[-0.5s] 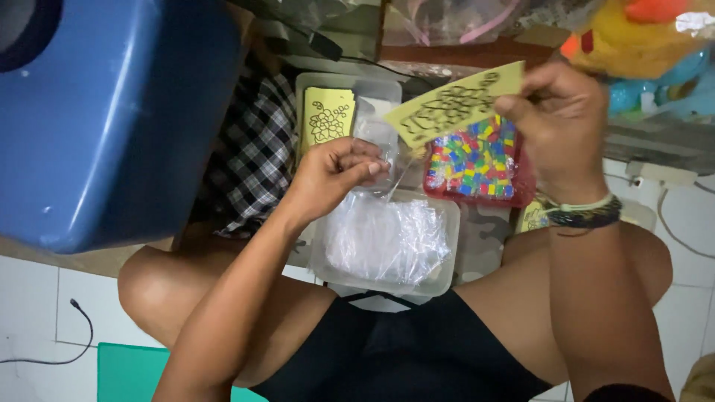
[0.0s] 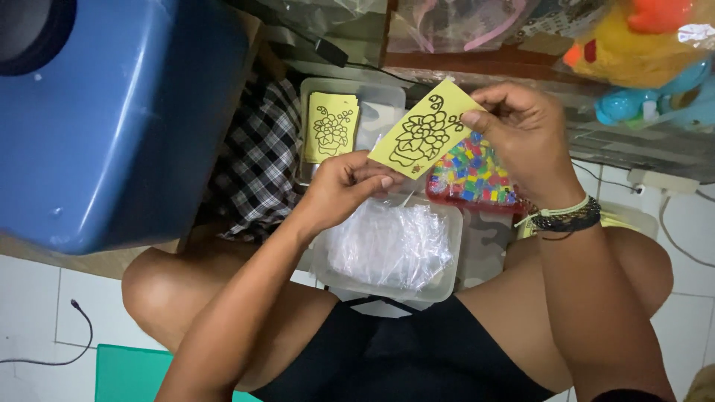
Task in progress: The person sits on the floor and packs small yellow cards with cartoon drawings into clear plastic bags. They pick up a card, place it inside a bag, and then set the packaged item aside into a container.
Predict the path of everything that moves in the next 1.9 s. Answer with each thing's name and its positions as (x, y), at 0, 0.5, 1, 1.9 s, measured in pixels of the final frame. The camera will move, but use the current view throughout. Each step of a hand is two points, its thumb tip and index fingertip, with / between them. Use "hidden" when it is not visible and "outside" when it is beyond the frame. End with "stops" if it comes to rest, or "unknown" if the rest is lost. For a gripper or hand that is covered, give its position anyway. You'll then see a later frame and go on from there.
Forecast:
left hand: (389, 180)/(393, 170) (390, 174)/(394, 166) (386, 172)/(394, 168) (372, 148)/(391, 157)
right hand: (457, 118)/(466, 105) (461, 112)/(464, 95) (465, 114)/(460, 86) (480, 105)/(487, 89)

